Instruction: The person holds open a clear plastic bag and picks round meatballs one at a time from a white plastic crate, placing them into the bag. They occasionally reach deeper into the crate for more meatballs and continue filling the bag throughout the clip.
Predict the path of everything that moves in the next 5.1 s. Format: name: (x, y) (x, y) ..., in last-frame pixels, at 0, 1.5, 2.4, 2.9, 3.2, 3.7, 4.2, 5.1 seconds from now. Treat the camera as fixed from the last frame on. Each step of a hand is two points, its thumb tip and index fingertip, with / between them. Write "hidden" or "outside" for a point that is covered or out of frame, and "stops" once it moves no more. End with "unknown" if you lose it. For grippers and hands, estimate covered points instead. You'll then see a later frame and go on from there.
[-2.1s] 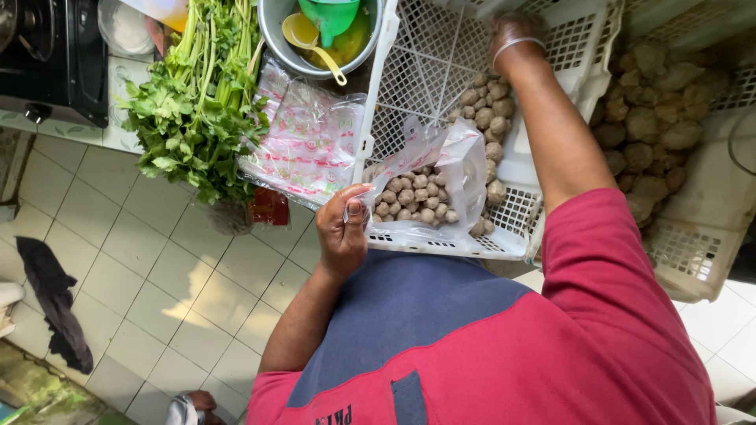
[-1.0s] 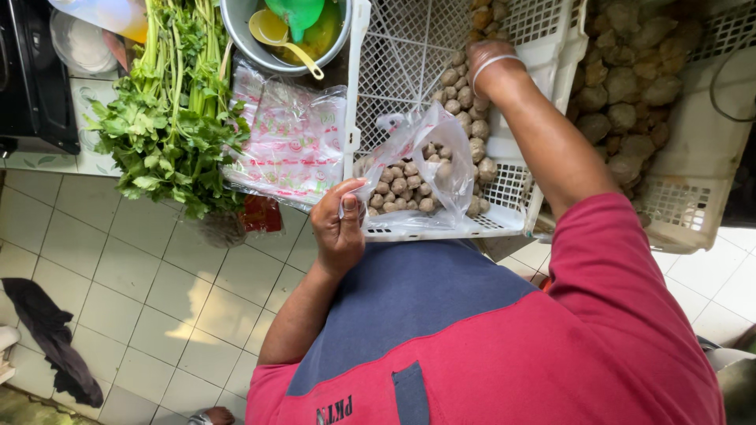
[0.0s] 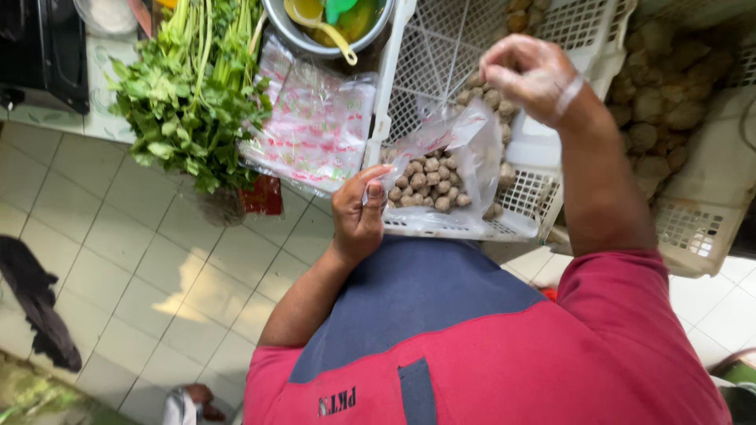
clear plastic bag: (442, 171) (432, 163) (441, 169) (437, 169) (438, 168) (434, 171) (430, 155) (435, 167)
left hand: (378, 182)/(387, 170) (372, 184)/(385, 175) (378, 182)/(389, 174) (367, 185)/(380, 176) (360, 188)/(372, 178) (371, 179)/(385, 169) (372, 175)/(389, 167) (370, 185)/(382, 178)
right hand: (484, 84)/(481, 81) (460, 186)/(446, 171) (478, 112)/(474, 100) (508, 66)/(508, 56) (503, 76)/(494, 61) (517, 127)/(513, 113) (434, 186)/(424, 171) (522, 41)/(523, 35)

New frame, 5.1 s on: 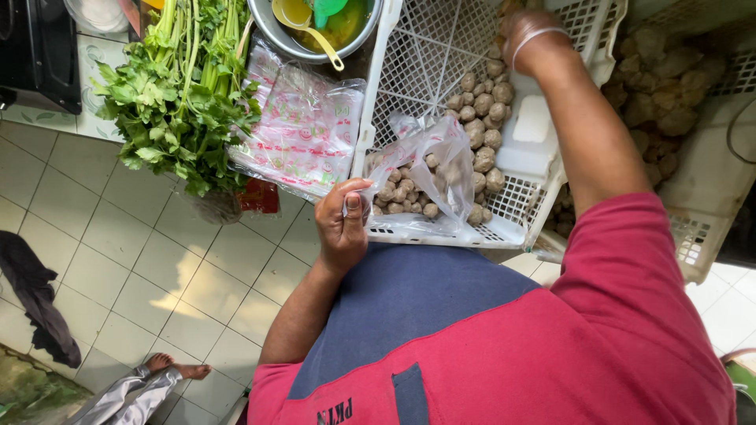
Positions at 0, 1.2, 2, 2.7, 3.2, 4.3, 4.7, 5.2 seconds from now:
clear plastic bag: (422, 175) (418, 182) (422, 180) (426, 173) (422, 176) (420, 176) (411, 160) (420, 178)
left hand: (356, 193)/(369, 185) (370, 179)/(381, 170) (345, 191)/(361, 194) (348, 194)/(363, 188) (350, 191)/(365, 183) (349, 185)/(365, 186) (347, 189)/(364, 176) (344, 188)/(360, 190)
right hand: (516, 44)/(517, 38) (502, 72)/(489, 49) (495, 79)/(496, 66) (493, 55)/(490, 45) (464, 53)/(460, 47) (487, 64)/(481, 50) (425, 180)/(412, 170) (481, 81)/(473, 62)

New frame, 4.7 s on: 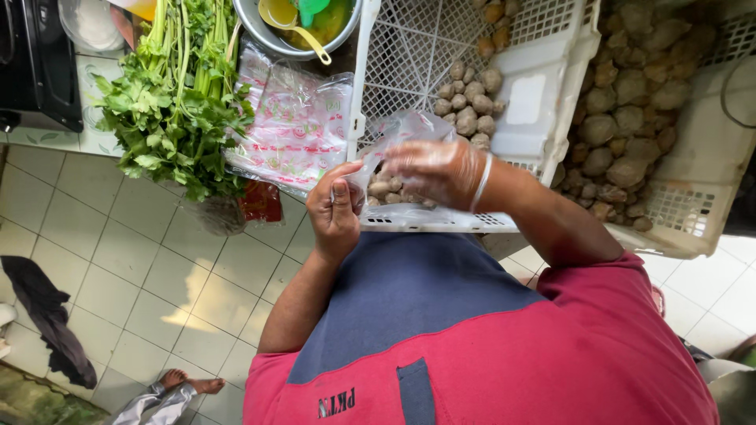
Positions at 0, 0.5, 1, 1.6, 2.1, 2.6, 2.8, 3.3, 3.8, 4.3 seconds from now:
clear plastic bag: (404, 148) (414, 165) (415, 163) (415, 167) (416, 164) (410, 151) (411, 163) stops
left hand: (342, 181)/(359, 168) (339, 180)/(356, 182) (344, 179)/(360, 166) (329, 181)/(346, 188) (342, 175)/(360, 170) (340, 173)/(357, 153) (338, 173)/(354, 152) (340, 174)/(353, 150) (330, 182)/(339, 157) (331, 187)/(340, 163)
right hand: (419, 167)/(405, 158) (471, 72)/(462, 54) (461, 56)/(463, 51) (464, 87)/(458, 75) (472, 75)/(471, 60) (398, 198)/(391, 180) (455, 114)/(455, 111) (491, 94)/(491, 90) (426, 126)/(416, 123) (493, 33)/(495, 28)

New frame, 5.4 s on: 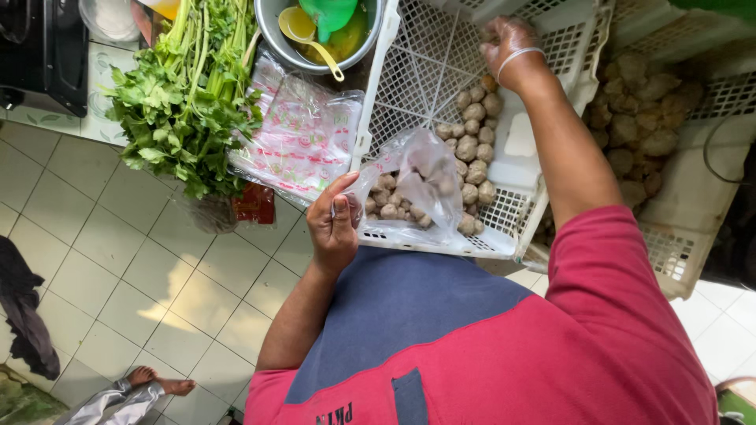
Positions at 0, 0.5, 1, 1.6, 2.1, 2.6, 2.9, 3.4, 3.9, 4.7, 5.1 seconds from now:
clear plastic bag: (411, 187) (411, 182) (410, 185) (412, 181) (413, 182) (414, 182) (411, 169) (420, 182) stops
left hand: (342, 196)/(353, 175) (342, 197)/(354, 175) (337, 196)/(350, 176) (341, 196)/(353, 176) (342, 196)/(355, 177) (348, 194)/(361, 175) (349, 194)/(361, 174) (348, 193)/(360, 173) (348, 193)/(361, 173) (367, 185)/(379, 165) (382, 179)/(395, 162)
right hand: (478, 42)/(479, 29) (465, 60)/(467, 47) (471, 79)/(473, 82) (491, 40)/(512, 25) (480, 41)/(508, 17) (488, 49)/(493, 34) (427, 215)/(410, 202) (490, 76)/(484, 61) (490, 45)/(494, 36) (533, 182)/(536, 180) (516, 189)/(524, 189)

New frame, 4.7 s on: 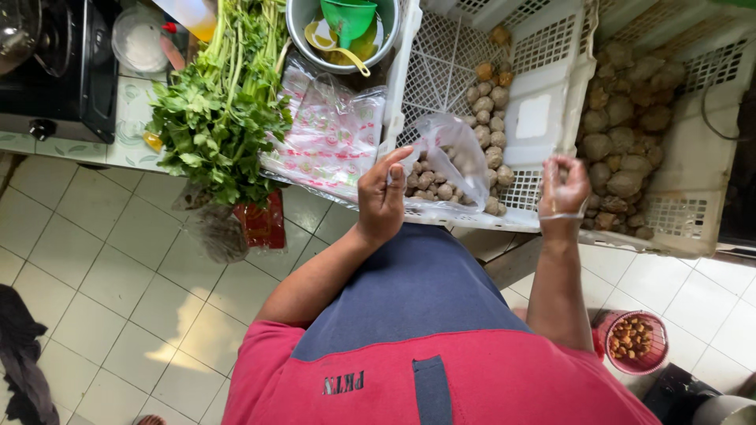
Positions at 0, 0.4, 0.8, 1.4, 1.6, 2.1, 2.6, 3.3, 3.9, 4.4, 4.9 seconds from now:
left hand: (401, 165)/(409, 148) (412, 161)/(421, 146) (417, 163)/(425, 147) (409, 163)/(419, 148) (403, 165)/(412, 148) (399, 166)/(406, 149) (395, 169)/(401, 151) (372, 177)/(383, 161) (360, 190)/(367, 176) stops
right hand: (547, 160)/(549, 158) (531, 171)/(539, 169) (534, 170)/(542, 168) (524, 172)/(532, 170) (518, 175)/(525, 171) (543, 151)/(548, 144) (473, 183)/(468, 170) (498, 123)/(484, 108) (457, 137)/(440, 128) (464, 88)/(459, 75) (456, 109)/(450, 105)

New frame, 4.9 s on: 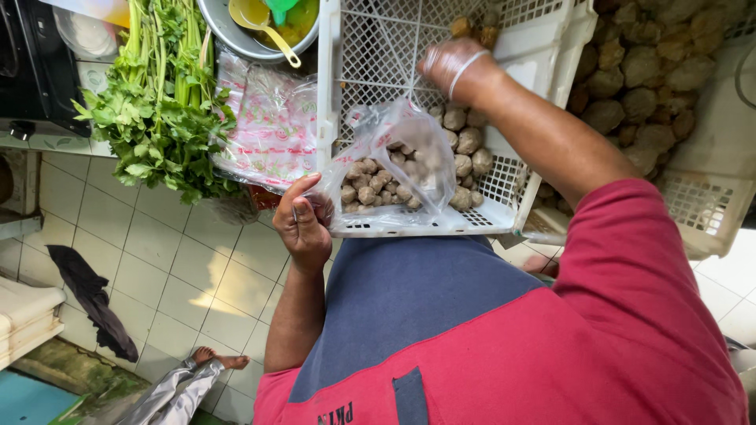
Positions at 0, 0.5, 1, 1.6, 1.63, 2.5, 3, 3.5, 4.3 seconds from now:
left hand: (299, 201)/(314, 178) (308, 198)/(323, 176) (307, 195)/(325, 173) (307, 196)/(324, 174) (307, 196)/(324, 174) (314, 192)/(331, 172) (335, 177)/(351, 158) (346, 171)/(360, 152) (331, 185)/(343, 159)
right hand: (439, 71)/(433, 67) (488, 91)/(491, 92) (493, 75)/(495, 79) (502, 56)/(502, 52) (497, 59)/(495, 53) (487, 83)/(487, 84) (512, 76)/(514, 72) (502, 126)/(508, 121) (425, 203)/(417, 198)

